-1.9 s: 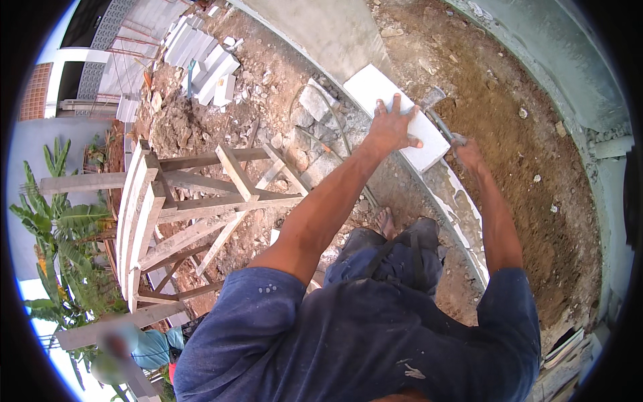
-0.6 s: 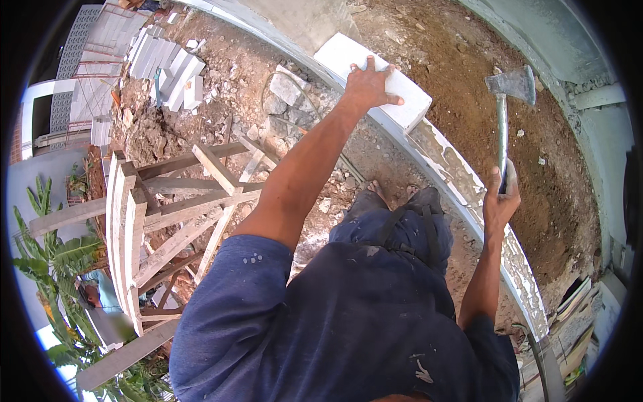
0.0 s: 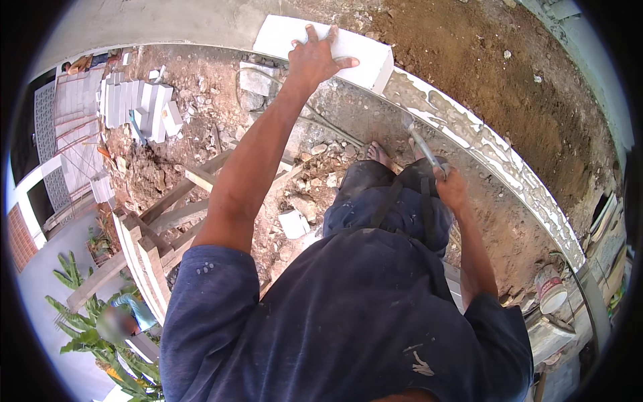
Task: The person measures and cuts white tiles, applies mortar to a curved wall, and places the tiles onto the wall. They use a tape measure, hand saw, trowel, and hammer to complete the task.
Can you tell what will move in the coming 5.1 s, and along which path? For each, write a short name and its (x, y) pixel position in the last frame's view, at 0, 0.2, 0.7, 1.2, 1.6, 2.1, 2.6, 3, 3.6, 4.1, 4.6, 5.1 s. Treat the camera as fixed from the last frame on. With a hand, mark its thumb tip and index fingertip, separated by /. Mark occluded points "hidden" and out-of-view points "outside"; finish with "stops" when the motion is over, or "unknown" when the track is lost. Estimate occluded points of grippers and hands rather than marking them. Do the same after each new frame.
metal-handled hatchet: (423, 147) (436, 124) (390, 111) (392, 108) (409, 109) (405, 114) (422, 123) (419, 112) (400, 161) (299, 22) (300, 41) (347, 38)
left hand: (356, 66)/(331, 28) (358, 61)/(332, 22) (359, 61)/(332, 22) (360, 56)/(327, 20) (345, 50)/(319, 65) (341, 53)/(325, 61) (342, 55)/(323, 62) (338, 52)/(317, 62) (322, 48)/(317, 56) (323, 48)/(317, 50) stops
right hand: (430, 172)/(438, 182) (437, 135)/(425, 144) (390, 117)/(376, 126) (393, 115)/(380, 127) (409, 119)/(396, 130) (402, 122)/(386, 129) (421, 141)/(421, 154) (413, 120)/(399, 134) (424, 188)/(428, 190) (328, 62)/(340, 58) (336, 68)/(351, 70) (372, 87)/(381, 91)

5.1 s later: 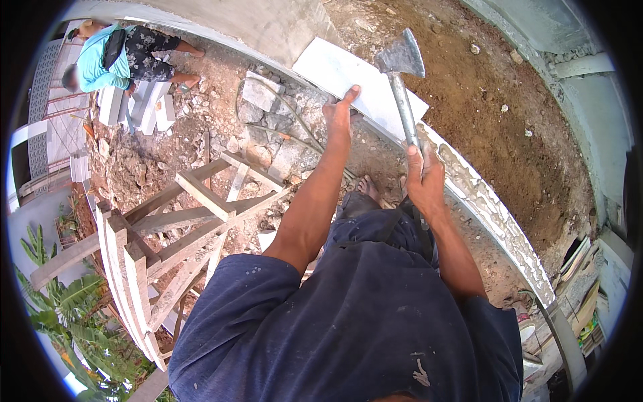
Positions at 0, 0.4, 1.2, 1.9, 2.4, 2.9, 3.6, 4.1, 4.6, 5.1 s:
metal-handled hatchet: (401, 94) (344, 50) (477, 128) (378, 175) (402, 181) (380, 223) (356, 251) stops
large white concrete block: hidden hidden hidden hidden (408, 372) (408, 372) (407, 374) (402, 368) (366, 400) (358, 342)
left hand: (357, 89)/(345, 87) (356, 90)/(343, 88) (350, 85)/(329, 93) (340, 260)/(330, 256) (444, 296)/(446, 296) (433, 359)/(438, 354) (438, 346)/(435, 340) (434, 342)/(428, 334) (401, 374)/(401, 360) (367, 320)/(368, 303)
right hand: (409, 145)/(410, 147) (373, 94)/(382, 96) (468, 172)/(470, 185) (403, 201)/(408, 190) (400, 202)/(403, 202) (379, 239)/(378, 232) (383, 358)/(380, 351) (384, 346)/(383, 336) (345, 359)/(351, 345) (341, 304)/(349, 289)

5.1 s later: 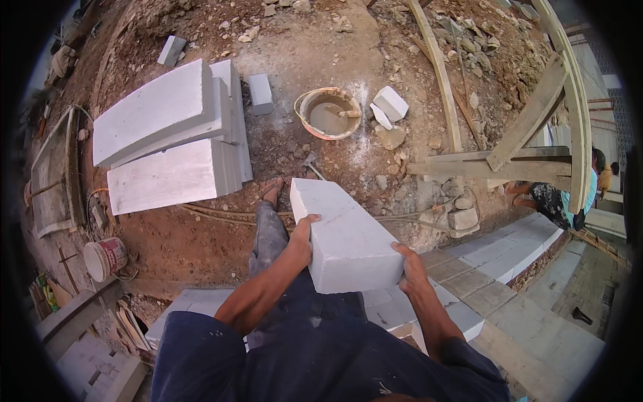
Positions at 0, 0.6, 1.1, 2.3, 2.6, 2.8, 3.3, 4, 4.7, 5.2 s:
large white concrete block: (342, 236) (288, 146) (296, 142) (283, 152) (281, 156) (281, 152) (290, 149) (293, 144) (293, 136) (288, 134)
wooden-handled trowel: (344, 113) (344, 113) (333, 109) (350, 161) (310, 168) (306, 161) (277, 187) (315, 217) (336, 125) (340, 125)
left hand: (316, 217)/(322, 216) (249, 140)/(251, 149) (270, 177)/(247, 150) (263, 177)/(259, 135) (262, 173)/(260, 135) (262, 170)/(263, 135) (258, 164)/(266, 136) (257, 156)/(264, 117) (258, 169)/(265, 137) (258, 173)/(266, 139)
right hand: (392, 242)/(385, 244) (302, 168)/(296, 184) (332, 119)/(335, 119) (369, 189)/(372, 182) (323, 184)/(329, 178) (316, 187)/(322, 179) (272, 212)/(277, 203) (309, 237)/(306, 245) (338, 143)/(345, 139) (348, 138)/(353, 139)

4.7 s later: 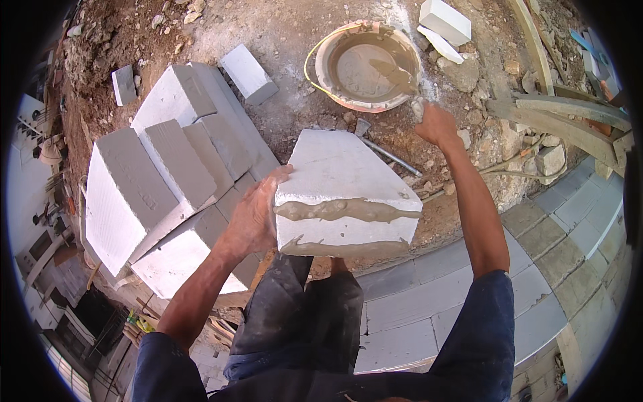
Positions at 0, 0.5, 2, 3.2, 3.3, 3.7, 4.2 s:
large white concrete block: (347, 196) (346, 200) (321, 199) (327, 209) (330, 239) (374, 370) outside
wooden-handled trowel: (404, 85) (411, 85) (390, 73) stops
left hand: (299, 231)/(291, 173) (301, 237)/(293, 180) (282, 227)/(267, 168) (327, 215)/(322, 198) (327, 228)/(323, 209) (339, 312)/(343, 290) outside
right hand: (415, 118)/(424, 106) (432, 110)/(436, 107) (357, 193)/(370, 151) (343, 327)/(420, 276) (342, 394)/(439, 354) outside outside

